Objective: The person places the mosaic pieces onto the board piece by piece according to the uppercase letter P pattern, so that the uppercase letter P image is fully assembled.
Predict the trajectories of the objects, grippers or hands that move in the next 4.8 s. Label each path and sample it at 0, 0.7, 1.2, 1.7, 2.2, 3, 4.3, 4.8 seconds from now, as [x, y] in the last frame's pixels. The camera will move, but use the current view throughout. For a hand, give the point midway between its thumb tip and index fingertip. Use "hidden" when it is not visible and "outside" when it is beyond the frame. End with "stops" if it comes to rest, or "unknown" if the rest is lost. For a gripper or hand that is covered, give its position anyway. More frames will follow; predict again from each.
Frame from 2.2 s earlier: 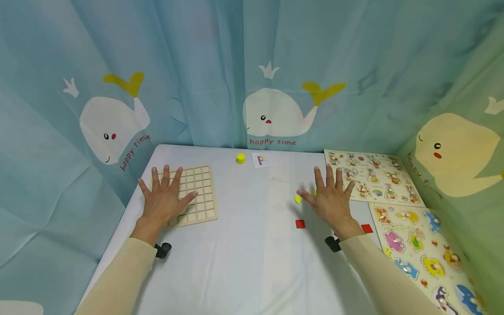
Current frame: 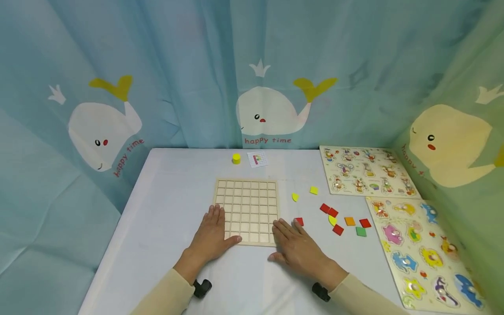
right hand: [280, 241] [288, 239] [289, 239] [309, 207] [304, 197] [305, 199] [301, 201] [301, 202]

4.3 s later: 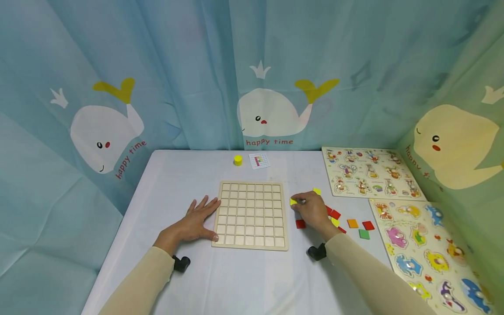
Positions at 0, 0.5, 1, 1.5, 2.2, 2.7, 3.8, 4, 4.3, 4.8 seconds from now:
yellow quarter-circle tile: [293, 202] [293, 203] [293, 196] [280, 185] [263, 189] [260, 194] stops
right hand: [303, 203] [303, 204] [302, 196] [290, 184] [273, 188] [269, 194] [277, 187] [286, 183] [305, 183] [328, 186]

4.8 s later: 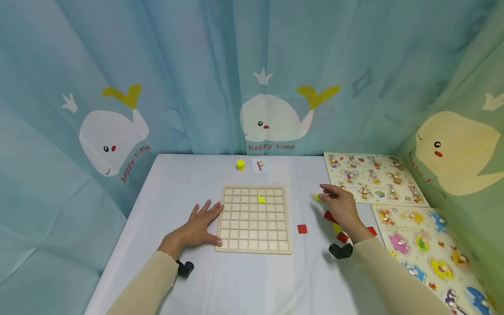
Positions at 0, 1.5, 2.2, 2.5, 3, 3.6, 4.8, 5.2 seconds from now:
orange square tile: [355, 228] [355, 228] [353, 220] [353, 221] [351, 221] [348, 216] [286, 190] [266, 189]
right hand: [330, 190] [366, 223] [363, 224] [364, 224] [363, 223] [358, 217] [297, 190] [277, 190]

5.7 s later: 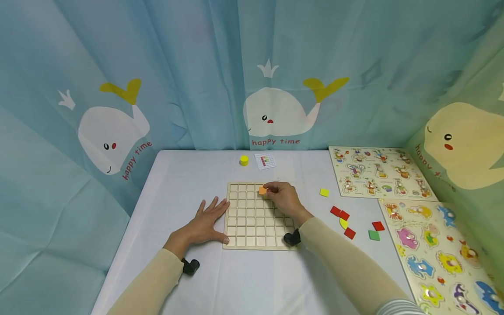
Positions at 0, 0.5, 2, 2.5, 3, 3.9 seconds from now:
right hand: [274, 191] [270, 194] [269, 194] [275, 189] [295, 188] [325, 208]

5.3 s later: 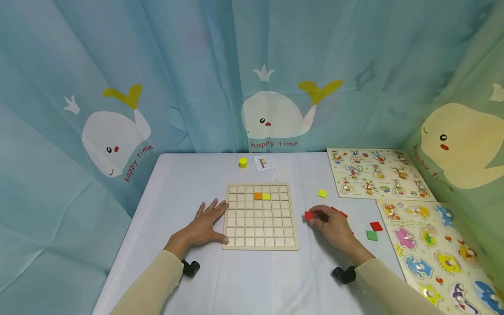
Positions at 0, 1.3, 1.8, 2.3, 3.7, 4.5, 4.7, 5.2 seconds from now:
red square tile: [310, 216] [267, 186] [257, 189] [252, 191] [250, 196] stops
right hand: [320, 217] [278, 187] [268, 189] [262, 192] [259, 196] [265, 187] [268, 186] [297, 193]

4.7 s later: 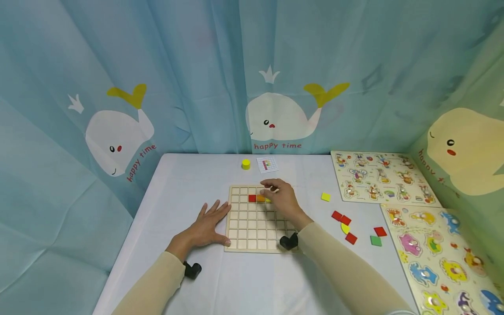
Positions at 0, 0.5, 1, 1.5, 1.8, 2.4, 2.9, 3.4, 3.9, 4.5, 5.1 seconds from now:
red square tile: [350, 238] [350, 238] [352, 238] [353, 239] [354, 239] [351, 242] [350, 241] [350, 238] [349, 231] [336, 217] [307, 204]
right hand: [271, 188] [300, 196] [341, 214] [360, 230] [365, 236] [363, 240] [362, 243] [362, 239] [360, 232] [348, 219] [319, 204]

